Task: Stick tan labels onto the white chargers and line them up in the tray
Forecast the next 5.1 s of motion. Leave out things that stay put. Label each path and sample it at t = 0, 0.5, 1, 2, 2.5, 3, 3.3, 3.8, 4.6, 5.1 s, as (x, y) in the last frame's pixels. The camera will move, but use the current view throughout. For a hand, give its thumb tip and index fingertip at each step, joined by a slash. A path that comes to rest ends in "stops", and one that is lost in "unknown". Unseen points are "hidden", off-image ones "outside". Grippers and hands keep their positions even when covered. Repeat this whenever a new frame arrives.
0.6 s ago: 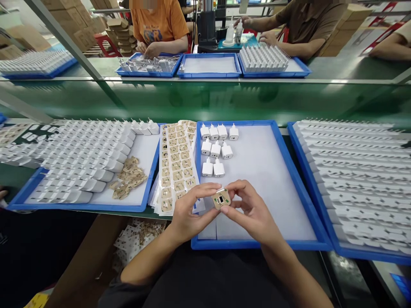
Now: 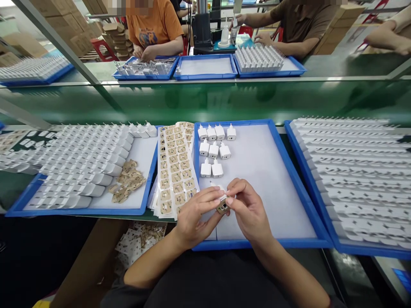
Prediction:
white USB charger: (221, 200) (220, 201) (230, 167) (239, 133) stops
tan label: (222, 206) (220, 205) (257, 206) (256, 208) (255, 208) (225, 205) (140, 174) hidden hidden hidden
left hand: (224, 210)/(225, 204) (220, 209)/(219, 197) (222, 172)/(233, 161) (231, 130)/(244, 121) (237, 133)/(243, 136) (178, 148)/(192, 147) (117, 161)/(131, 154) (171, 205)/(170, 199) (195, 211)/(197, 192) (198, 210)/(197, 190)
right hand: (227, 197)/(229, 198) (228, 203)/(225, 204) (262, 201)/(262, 202) (263, 203)/(260, 207) (262, 203)/(258, 207) (227, 196)/(227, 200) (146, 170)/(142, 171) (185, 201)/(181, 199) (199, 202)/(195, 200) (200, 203)/(199, 201)

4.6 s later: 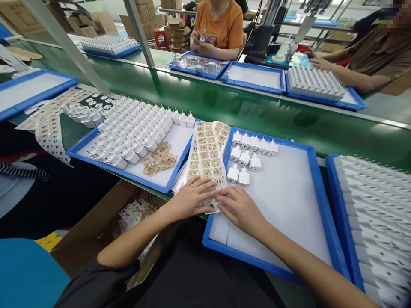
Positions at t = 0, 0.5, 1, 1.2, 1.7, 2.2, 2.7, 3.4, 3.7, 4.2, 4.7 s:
white USB charger: (191, 121) (191, 121) (191, 121) (191, 121) (190, 119) (222, 184) (240, 206) (239, 208) (239, 208) (244, 207) (248, 211)
tan label: hidden hidden (220, 218) (230, 229) (239, 228) (242, 226) (254, 214) (250, 213) (248, 213) (248, 211) (251, 215)
left hand: (214, 211)/(220, 193) (217, 210)/(220, 192) (215, 222)/(221, 193) (214, 200)/(219, 180) (195, 120)/(197, 119) (225, 198)/(220, 173) (241, 218)/(242, 198) (239, 219)/(241, 200) (238, 219)/(241, 201) (240, 218)/(238, 199) (240, 218)/(239, 204)
right hand: (221, 204)/(217, 200) (221, 205)/(220, 202) (227, 225)/(224, 230) (238, 228)/(237, 233) (250, 229)/(246, 231) (254, 225)/(252, 228) (265, 211)/(267, 214) (259, 210)/(262, 213) (255, 210)/(259, 214) (242, 214)/(252, 198) (245, 217)/(248, 206)

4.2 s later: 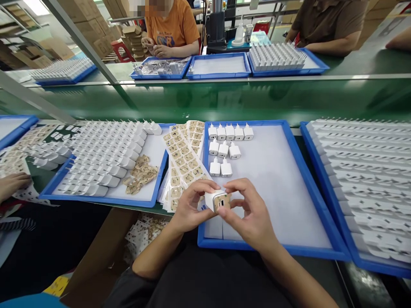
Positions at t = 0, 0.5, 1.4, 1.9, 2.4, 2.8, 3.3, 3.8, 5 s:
white USB charger: (216, 200) (220, 203) (214, 205) (218, 198) (251, 148) (250, 151) (244, 149) stops
white USB charger: (156, 128) (156, 128) (156, 128) (156, 128) (156, 128) (156, 128) (156, 128) (156, 128) (199, 173)
tan label: (222, 203) (224, 205) (217, 209) (228, 253) (270, 209) (271, 211) (269, 209) (198, 181) hidden
left hand: (218, 211)/(212, 193) (220, 211)/(213, 198) (219, 216)/(207, 200) (222, 210)/(213, 191) (245, 152)/(254, 151) (250, 159)/(254, 154) (249, 153)/(248, 154) (179, 133)/(187, 132) (198, 179)/(196, 171)
right hand: (217, 207)/(223, 189) (219, 209)/(219, 197) (226, 215)/(218, 192) (235, 241)/(233, 247) (279, 204)/(277, 207) (280, 207)/(279, 210) (278, 205)/(275, 208) (205, 180)/(205, 183) (212, 197)/(202, 189)

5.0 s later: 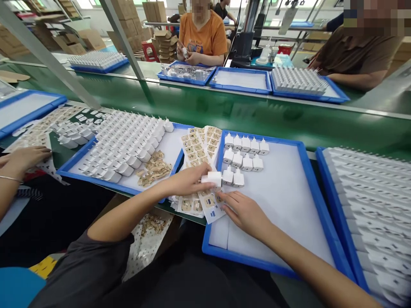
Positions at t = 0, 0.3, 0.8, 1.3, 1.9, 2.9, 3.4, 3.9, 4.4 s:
white USB charger: (213, 179) (215, 182) (217, 182) (215, 181) (222, 181) (240, 207) stops
tan label: hidden hidden hidden hidden (236, 224) (255, 211) (251, 209) (248, 210) (246, 213)
left hand: (214, 184)/(211, 176) (216, 184)/(213, 181) (217, 184)/(215, 183) (216, 183)/(214, 183) (216, 184)/(223, 180) (239, 217)/(243, 196) (238, 216)/(243, 197) (236, 215)/(239, 198) (237, 214)/(234, 202)
right hand: (223, 205)/(214, 195) (217, 201)/(212, 196) (216, 198)/(211, 196) (215, 197)/(214, 200) (246, 220)/(247, 222) (264, 206)/(265, 208) (259, 205)/(262, 207) (253, 204)/(257, 204) (254, 208)/(247, 201)

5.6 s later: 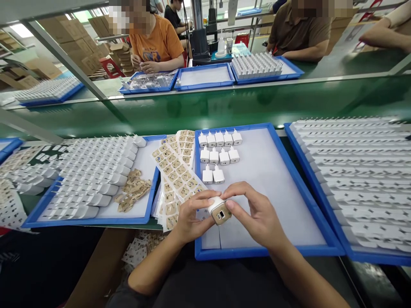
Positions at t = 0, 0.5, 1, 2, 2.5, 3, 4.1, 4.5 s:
white USB charger: (218, 210) (213, 198) (241, 171) (232, 178) (231, 172) hidden hidden (229, 178)
white USB charger: (139, 141) (139, 141) (139, 141) (139, 141) (139, 141) (139, 141) (172, 182) (196, 186)
tan label: (221, 214) (240, 237) (265, 211) (263, 210) (250, 192) (127, 181) hidden hidden
left hand: (219, 217)/(213, 204) (215, 204)/(214, 189) (234, 172)/(246, 173) (238, 186)/(238, 184) (236, 180)/(240, 179) (223, 194)/(226, 183) (155, 187)/(160, 180) (188, 192)/(188, 183)
right hand: (227, 203)/(224, 199) (246, 227)/(247, 230) (275, 207)/(273, 210) (270, 204)/(268, 208) (254, 189)/(254, 187) (131, 183)/(133, 182) (168, 187)/(165, 176) (209, 196)/(205, 192)

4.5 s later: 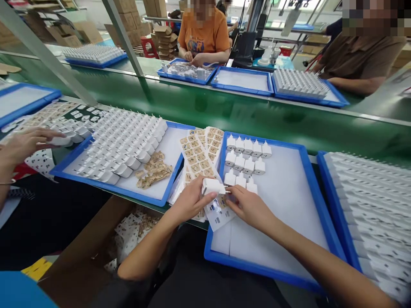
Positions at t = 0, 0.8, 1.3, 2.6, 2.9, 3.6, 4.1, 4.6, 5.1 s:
white USB charger: (213, 187) (208, 187) (208, 186) (243, 212) stops
tan label: hidden hidden (217, 206) (260, 217) (259, 216) (257, 216) (255, 215) (257, 216) (259, 220)
left hand: (216, 192)/(214, 182) (213, 191)/(208, 189) (212, 190)/(209, 186) (259, 221)/(261, 206) (259, 221)/(261, 205) (256, 219)/(260, 205) (250, 216)/(258, 204) (257, 219)/(261, 204) (256, 217)/(265, 210)
right hand: (228, 201)/(225, 195) (221, 201)/(217, 198) (222, 208)/(220, 210) (270, 213)/(271, 213) (268, 214)/(270, 214) (263, 212)/(268, 213) (261, 211)/(267, 208) (267, 214)/(263, 207) (265, 215)/(267, 214)

